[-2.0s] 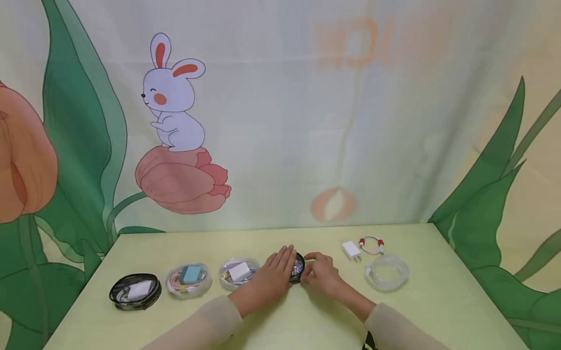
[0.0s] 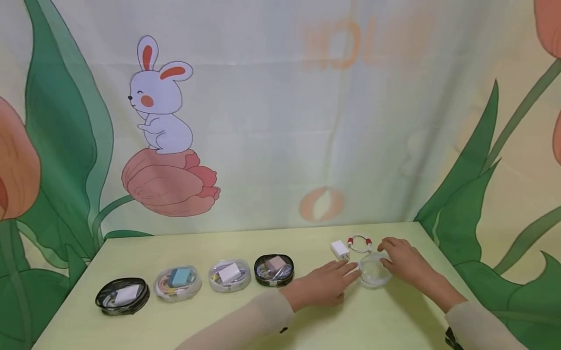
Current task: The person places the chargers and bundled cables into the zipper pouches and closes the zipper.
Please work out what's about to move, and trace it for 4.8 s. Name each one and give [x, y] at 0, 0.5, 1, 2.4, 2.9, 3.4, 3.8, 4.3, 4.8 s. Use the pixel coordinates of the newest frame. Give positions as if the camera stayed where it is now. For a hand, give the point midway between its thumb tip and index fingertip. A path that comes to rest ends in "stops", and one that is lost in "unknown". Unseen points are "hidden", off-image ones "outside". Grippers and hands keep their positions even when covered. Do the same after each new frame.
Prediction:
white-trimmed clear zipper pouch: [374, 270] [374, 272] [361, 286] [347, 278] stops
left hand: [338, 269] [352, 273] [353, 273] [339, 264] stops
right hand: [363, 247] [365, 244] [361, 244] [344, 236] [339, 239] [341, 239] [345, 241] [350, 240] [345, 241]

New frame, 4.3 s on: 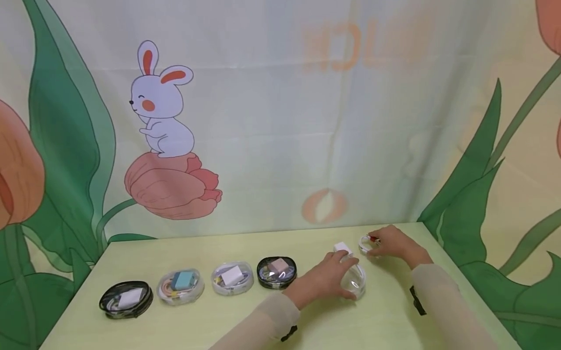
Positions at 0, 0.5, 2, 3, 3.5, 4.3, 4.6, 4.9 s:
white-trimmed clear zipper pouch: [350, 280] [349, 279] [346, 278] [339, 277] stops
coiled white cable with red ties: [370, 245] [366, 248] [346, 279] [339, 277] stops
white charger: [343, 249] [343, 249] [343, 249] [343, 250] [343, 251] [344, 252] [344, 260] [337, 266]
left hand: [342, 266] [340, 265] [335, 267] [327, 260] stops
right hand: [353, 241] [348, 242] [327, 266] [330, 240] [328, 242] [329, 244] [326, 251] [323, 257]

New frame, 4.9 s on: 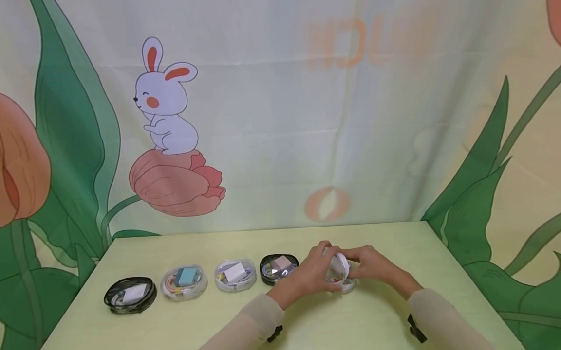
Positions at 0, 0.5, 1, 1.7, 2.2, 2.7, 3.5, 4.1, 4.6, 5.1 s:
white-trimmed clear zipper pouch: [340, 273] [338, 273] [338, 275] [337, 276] [329, 267] stops
right hand: [326, 255] [325, 262] [340, 248] [340, 252] [331, 266] [335, 264] [341, 257] [342, 263] [334, 269] [337, 262]

